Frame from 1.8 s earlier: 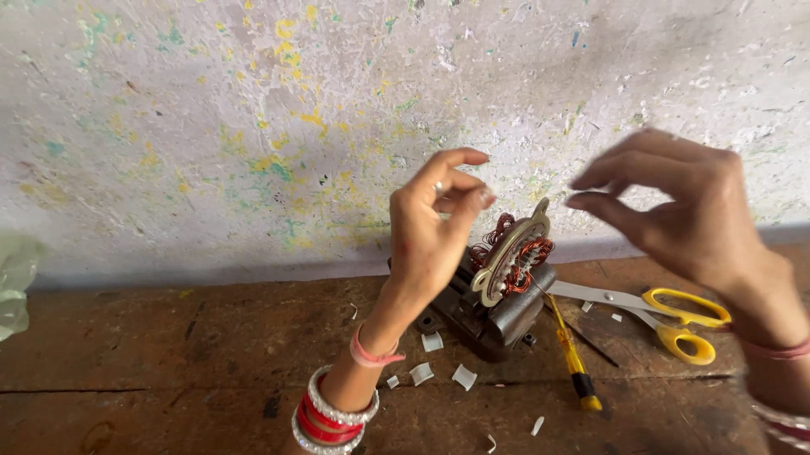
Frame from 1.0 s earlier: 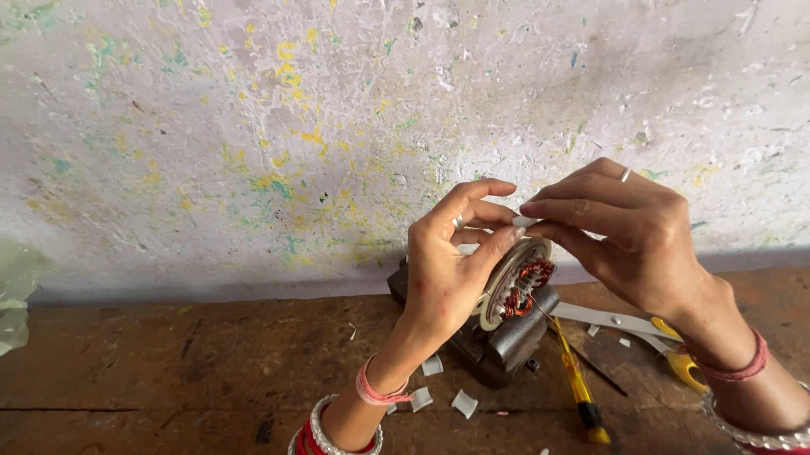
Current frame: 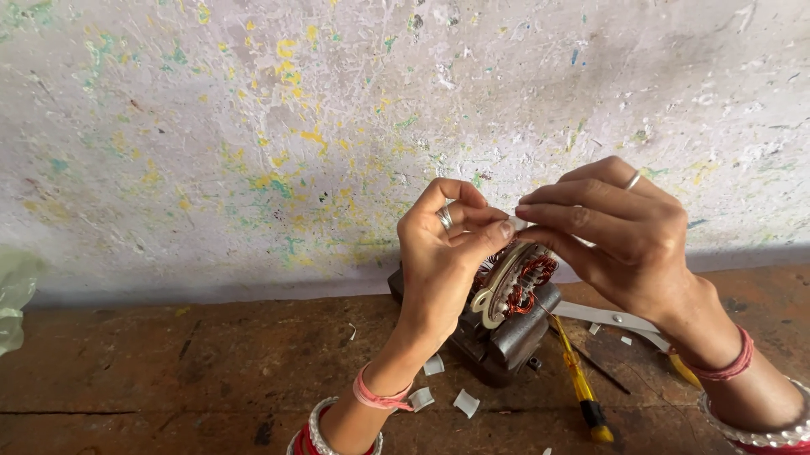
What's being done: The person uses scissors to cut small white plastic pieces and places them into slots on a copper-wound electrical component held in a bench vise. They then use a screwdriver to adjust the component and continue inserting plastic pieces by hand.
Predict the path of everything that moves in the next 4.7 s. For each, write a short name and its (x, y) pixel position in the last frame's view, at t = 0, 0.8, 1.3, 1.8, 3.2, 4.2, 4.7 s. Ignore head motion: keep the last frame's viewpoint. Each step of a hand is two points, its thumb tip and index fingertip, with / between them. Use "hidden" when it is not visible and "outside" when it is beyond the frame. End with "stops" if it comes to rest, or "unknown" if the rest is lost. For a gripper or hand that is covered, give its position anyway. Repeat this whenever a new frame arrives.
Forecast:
small white plastic piece: (518, 222) (519, 217) (511, 219) (503, 217) (474, 236) hidden hidden
left hand: (507, 224)/(487, 203) (511, 228)/(510, 190) (501, 222)/(488, 200) (502, 219)/(488, 209) (470, 240)/(462, 231) (496, 295)/(515, 277) (495, 294)/(516, 277)
right hand: (522, 234)/(525, 213) (532, 227)/(527, 203) (523, 227)/(524, 206) (519, 229)/(514, 208) (571, 318)/(562, 324) (551, 352)/(578, 349) (563, 337)/(569, 312)

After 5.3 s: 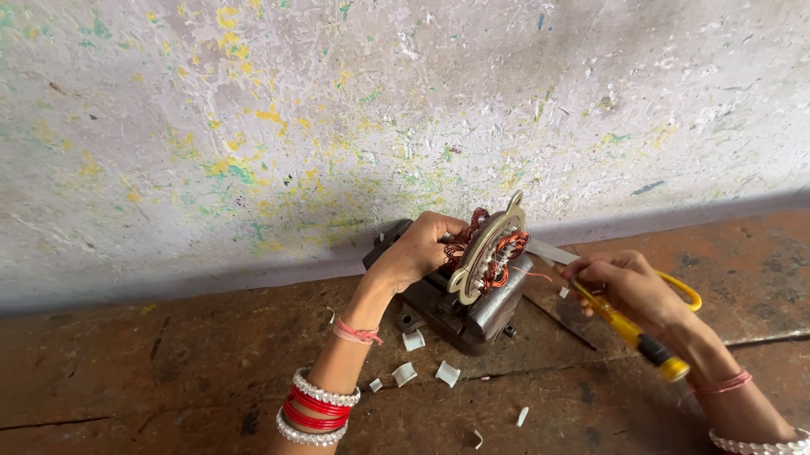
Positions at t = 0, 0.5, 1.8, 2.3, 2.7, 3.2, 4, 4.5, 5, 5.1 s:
yellow-handled screwdriver: (620, 324) (644, 232) (628, 346) (618, 346) (616, 353) (611, 355) (630, 351) (618, 347) (604, 340) (599, 348)
right hand: (582, 271)/(566, 279) (669, 217)/(662, 210) (558, 318)/(560, 312) (549, 318)/(557, 319) (549, 325)/(551, 335) (525, 316)/(523, 301) (527, 304)/(531, 306) (522, 304)/(529, 303) (508, 296)/(518, 296) (507, 297)/(514, 295)

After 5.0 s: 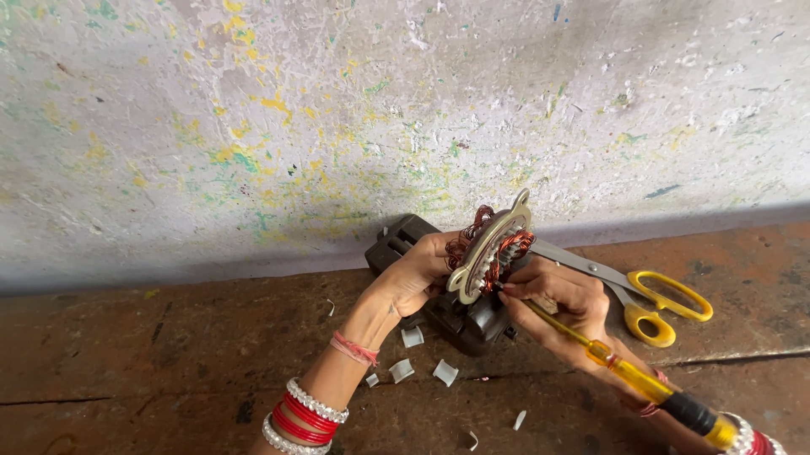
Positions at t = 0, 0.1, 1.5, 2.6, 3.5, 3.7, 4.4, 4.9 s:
yellow-handled screwdriver: (602, 355) (594, 364) (591, 336) (628, 364) (601, 372) (620, 350) (629, 328) (616, 337)
right hand: (508, 297)/(518, 298) (507, 297)/(515, 296) (509, 292)/(519, 301) (545, 302)/(552, 297) (530, 300)/(540, 300) (531, 291)/(540, 300) (537, 285)/(539, 290) (533, 288)/(536, 288)

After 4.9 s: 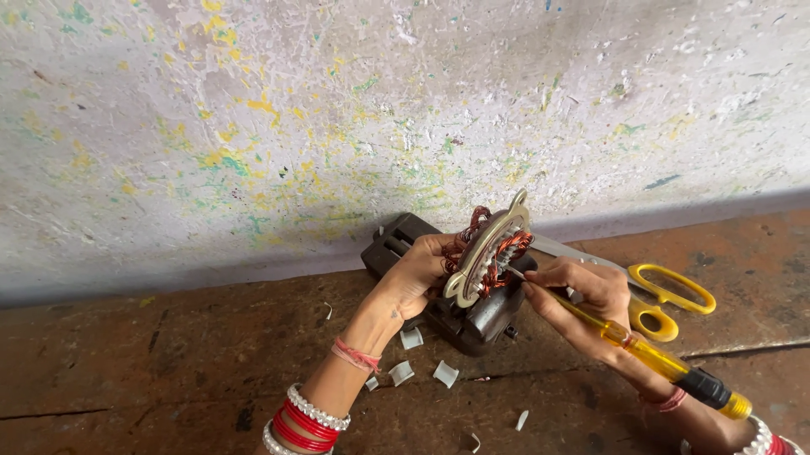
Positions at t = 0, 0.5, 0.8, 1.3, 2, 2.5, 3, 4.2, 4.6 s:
yellow-handled screwdriver: (618, 335) (645, 360) (644, 353) (593, 394) (618, 316) (637, 333) (601, 320) stops
small white plastic piece: hidden hidden hidden hidden hidden hidden (414, 222) (486, 198) (485, 187)
narrow folded white plastic strip: hidden hidden hidden hidden hidden (306, 295) (165, 362) stops
left hand: (475, 265)/(483, 256) (476, 263)/(486, 254) (477, 265)/(485, 256) (472, 267)/(480, 254) (473, 263)/(481, 252) (409, 216)/(415, 189) (413, 232)/(396, 146) (478, 201)/(483, 178) (471, 203)/(473, 175)
right hand: (532, 286)/(535, 286) (549, 302)/(556, 309) (545, 303)/(552, 305) (526, 317)/(542, 329) (589, 254)/(573, 241) (581, 259)/(566, 247) (553, 216)/(555, 215) (500, 200)/(501, 186) (492, 202)/(495, 174)

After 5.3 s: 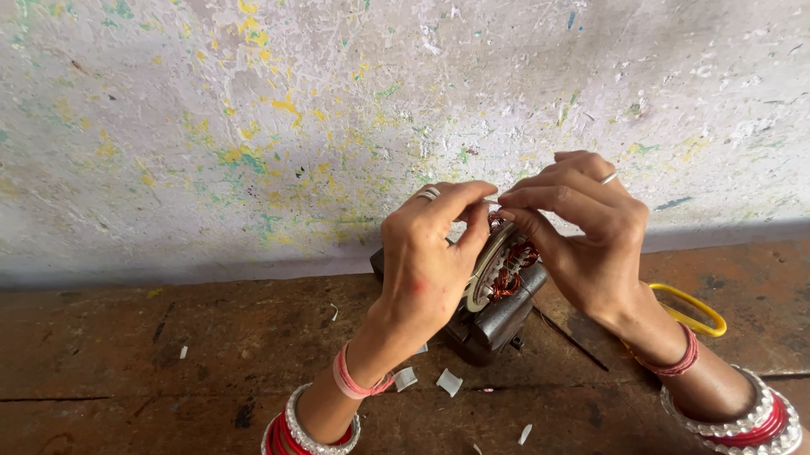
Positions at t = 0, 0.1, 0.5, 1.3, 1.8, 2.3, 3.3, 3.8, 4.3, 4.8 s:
small white plastic piece: (492, 200) (489, 201) (489, 208) (488, 215) (491, 209) (505, 213) (501, 225) (509, 211) (531, 188) (523, 236)
left hand: (483, 207)/(489, 190) (481, 205)/(487, 188) (488, 212)/(483, 192) (476, 212)/(481, 207) (487, 213)/(491, 200) (496, 219)/(494, 211) (495, 226)/(475, 235) (499, 216)/(485, 224) (503, 220)/(492, 207) (475, 200)/(495, 203)
right hand: (503, 210)/(509, 201) (503, 211)/(506, 201) (510, 210)/(503, 198) (497, 225)/(500, 209) (500, 218)/(508, 211) (510, 215)/(514, 211) (509, 223)/(512, 198) (509, 225)/(511, 203) (532, 193)/(533, 188) (535, 262)/(528, 270)

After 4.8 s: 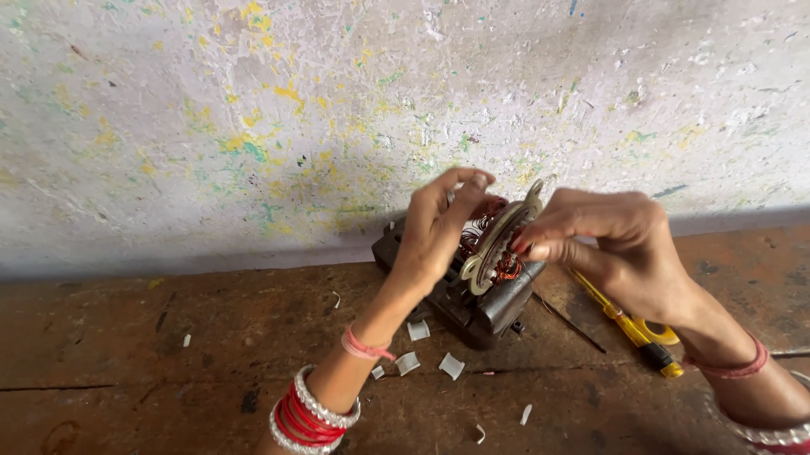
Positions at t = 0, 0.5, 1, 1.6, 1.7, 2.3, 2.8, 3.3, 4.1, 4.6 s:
small white plastic piece: (527, 221) (520, 256) (509, 269) (505, 276) (503, 277) (503, 280) (506, 281) (504, 281) hidden hidden
left hand: (480, 185)/(499, 189) (442, 275)/(475, 272) (484, 289)/(486, 279) stops
right hand: (540, 245)/(533, 254) (533, 265)/(528, 254) (525, 279)/(518, 260) (519, 287)/(513, 267) (517, 287)/(511, 268) (511, 286)/(507, 272) (519, 286)/(512, 265) (513, 287)/(509, 272) (532, 291)/(515, 272) (526, 301)/(509, 277)

